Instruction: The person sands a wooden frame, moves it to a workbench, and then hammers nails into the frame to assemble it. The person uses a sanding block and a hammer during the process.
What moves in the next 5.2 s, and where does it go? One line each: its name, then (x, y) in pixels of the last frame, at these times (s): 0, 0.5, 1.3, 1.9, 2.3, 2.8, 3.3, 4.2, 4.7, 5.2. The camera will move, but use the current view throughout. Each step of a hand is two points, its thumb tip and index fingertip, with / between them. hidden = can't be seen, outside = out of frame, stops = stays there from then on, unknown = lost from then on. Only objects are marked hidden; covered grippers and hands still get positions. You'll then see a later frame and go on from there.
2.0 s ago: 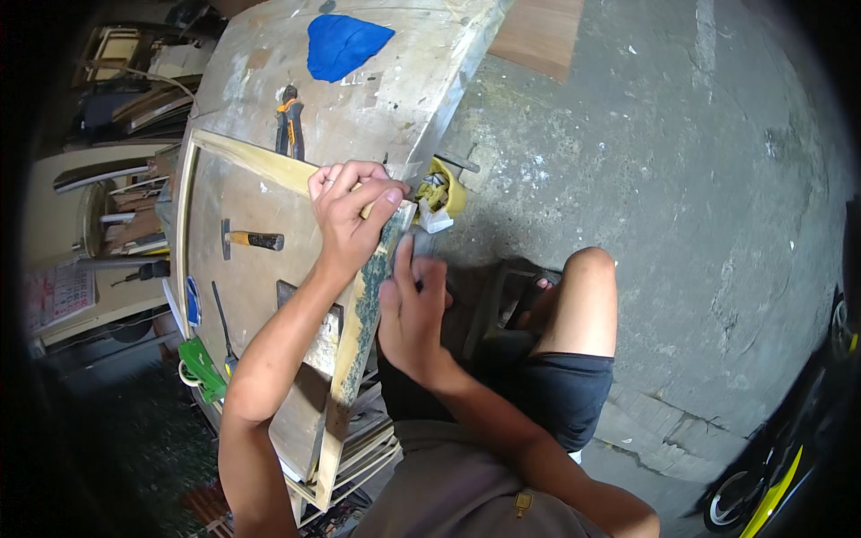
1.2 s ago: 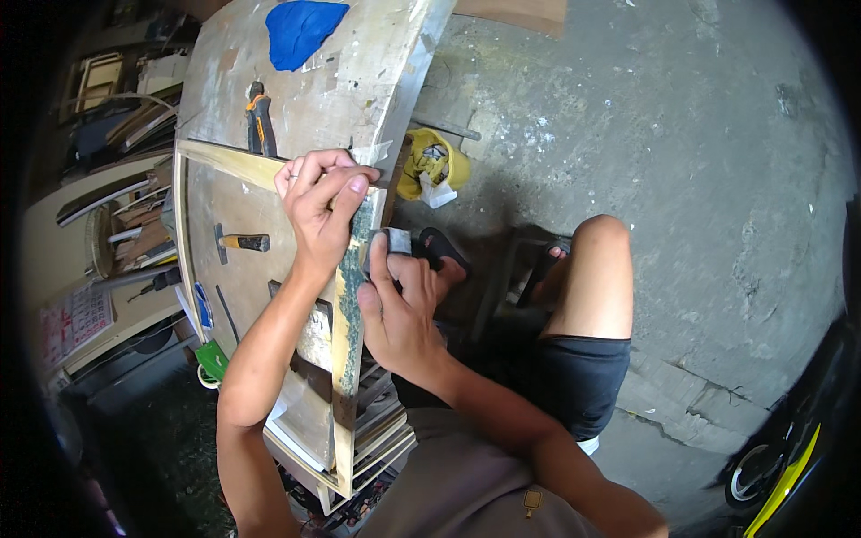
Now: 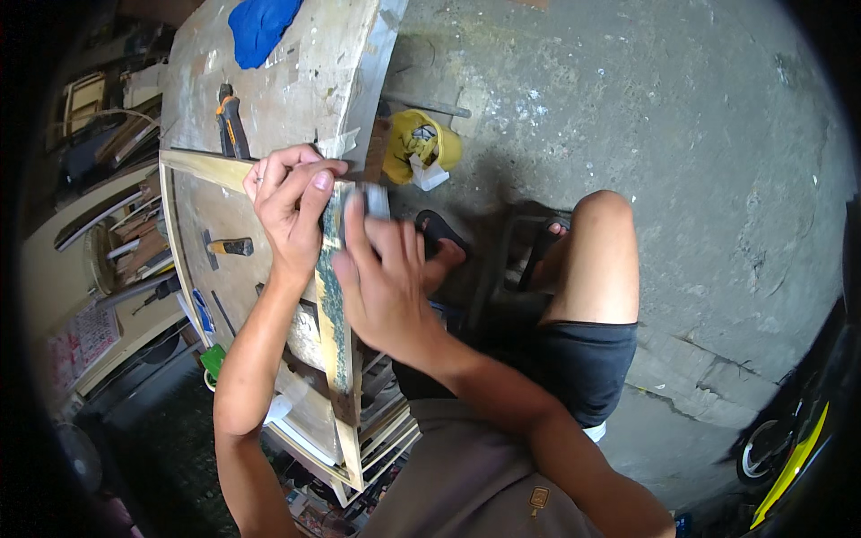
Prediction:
wooden frame with green stain: (334, 320) (337, 323) (334, 327) (331, 338) (329, 349) (264, 208) (207, 207) (200, 215) (326, 304) (367, 360)
gray sanding block: (374, 202) (371, 214) (372, 228) (494, 218) (515, 189) (524, 181) (526, 181) (522, 181) (544, 149) (178, 81)
left hand: (332, 174)/(337, 168) (333, 177)/(337, 170) (333, 177)/(337, 171) (363, 185)/(339, 164) (335, 185)/(325, 146) (368, 261)/(340, 239) (355, 178)/(333, 162) (349, 180)/(321, 158) (350, 341)/(301, 309) (277, 355)/(248, 330)
right hand: (339, 261)/(354, 198) (345, 270)/(356, 211) (343, 281)/(352, 226) (483, 257)/(479, 227) (527, 196)/(511, 182) (536, 185)/(520, 184) (538, 183)/(518, 194) (538, 181)/(519, 179) (553, 166)/(536, 151) (351, 185)/(339, 117)

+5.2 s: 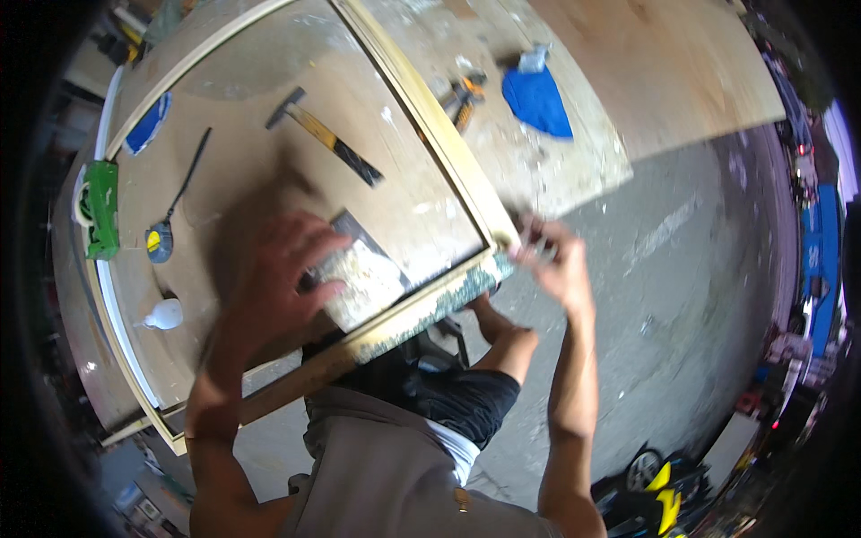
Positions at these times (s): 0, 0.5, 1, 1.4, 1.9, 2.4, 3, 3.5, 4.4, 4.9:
wooden frame with green stain: (377, 336) (293, 387) (318, 367) (308, 372) (335, 340) (384, 312) (367, 302) (255, 359) (238, 358) (251, 348)
wooden-handled hammer: (323, 134) (323, 134) (323, 134) (323, 134) (323, 134) (323, 134) (323, 134) (323, 134) (426, 110) (417, 242)
left hand: (334, 285)/(340, 243) (378, 306)/(361, 287) (255, 374)/(247, 432) (222, 400)/(233, 396) (190, 410)/(191, 393) (150, 446)/(151, 429) (112, 455)/(110, 431) (193, 404)/(194, 398) (366, 283)/(337, 276) (301, 263)/(283, 258)
right hand: (512, 251)/(529, 215) (496, 263)/(498, 261) (504, 262)/(508, 277) (535, 231)/(524, 247) (573, 188)/(542, 218) (676, 79)/(615, 139) (689, 22)/(649, 91) (383, 289)/(397, 307) (469, 136)/(471, 140) (463, 263)/(456, 247)

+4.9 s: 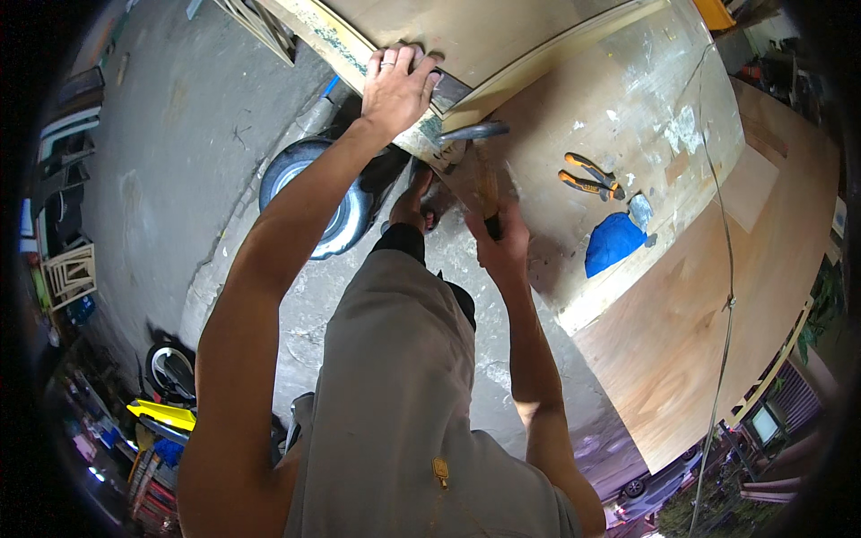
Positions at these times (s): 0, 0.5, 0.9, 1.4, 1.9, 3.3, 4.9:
wooden frame with green stain: (339, 47) (340, 46) (343, 53) (342, 58) (344, 54) (316, 13) (172, 413)
wooden-handled hammer: (487, 175) (479, 167) (458, 173) (486, 165) (458, 168) (555, 153) (555, 153)
left hand: (437, 76)/(437, 58) (437, 75)/(436, 60) (437, 76)/(439, 61) (435, 78)/(438, 60) (439, 75)/(441, 60) (366, 31)/(329, 38) (130, 444)/(85, 385)
right hand: (476, 216)/(486, 206) (476, 210)/(474, 208) (465, 205)/(469, 197) (473, 211)/(478, 208) (467, 203)/(471, 197) (465, 143)/(461, 145) (492, 419)/(503, 350)

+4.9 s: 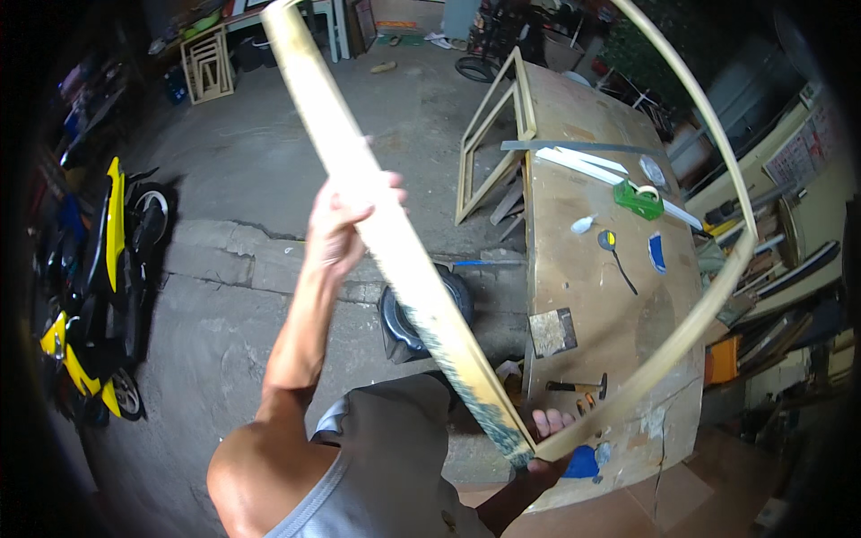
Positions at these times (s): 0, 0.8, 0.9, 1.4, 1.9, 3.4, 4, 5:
wooden frame with green stain: (404, 262) (213, 311) (200, 304) (181, 194) (229, 109) (186, 41) (192, 47) hidden
left hand: (376, 209)/(369, 147) (183, 334)/(192, 333) (176, 330)/(185, 330) (158, 222)/(164, 223) (182, 157)/(179, 157) (151, 87)/(151, 93) (171, 96)/(174, 99) (233, 58)/(238, 60)
right hand: (531, 457)/(560, 418) (226, 252)/(227, 256) (211, 241)/(215, 245) (240, 119)/(232, 126) (249, 56)/(244, 57) (193, 36)/(192, 40) (196, 42)/(196, 46) (179, 92)/(181, 94)

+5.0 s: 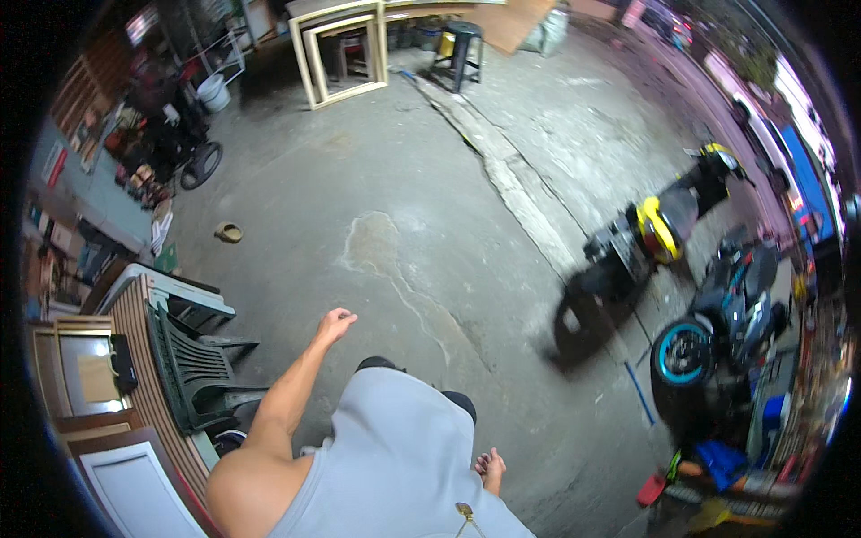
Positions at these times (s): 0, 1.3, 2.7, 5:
plain wooden frame: (339, 40) (339, 40) (368, 51) (352, 22)
left hand: (358, 319)/(352, 316) (346, 76)/(343, 82) (365, 24)/(363, 22) unknown
right hand: (493, 450)/(490, 452) (460, 132)/(463, 141) (405, 16)/(405, 21) outside

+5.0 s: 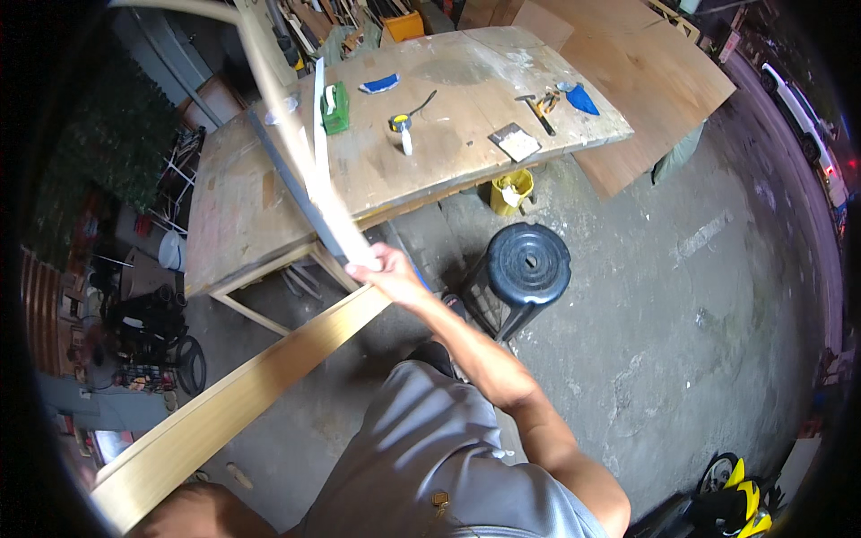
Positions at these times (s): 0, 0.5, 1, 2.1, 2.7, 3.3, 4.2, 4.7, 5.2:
plain wooden frame: (249, 387) (357, 223) (466, 174) (485, 165) (494, 161) (491, 161) (485, 164) (475, 173) (475, 173)
small white glue bottle: (406, 144) (406, 144) (406, 144) (406, 144) (406, 144) (406, 144) (396, 149) (435, 123) (449, 115)
dark round plastic stool: (526, 266) (526, 266) (526, 266) (506, 221) (528, 231) (532, 214) hidden hidden hidden
right hand: (349, 269)/(358, 265) (530, 196)/(536, 202) (577, 161)/(584, 167) (571, 144)/(570, 147) (584, 136)/(579, 147) (580, 142)/(578, 142) (570, 143)/(566, 144) (568, 121)/(568, 112) (567, 125)/(564, 116)

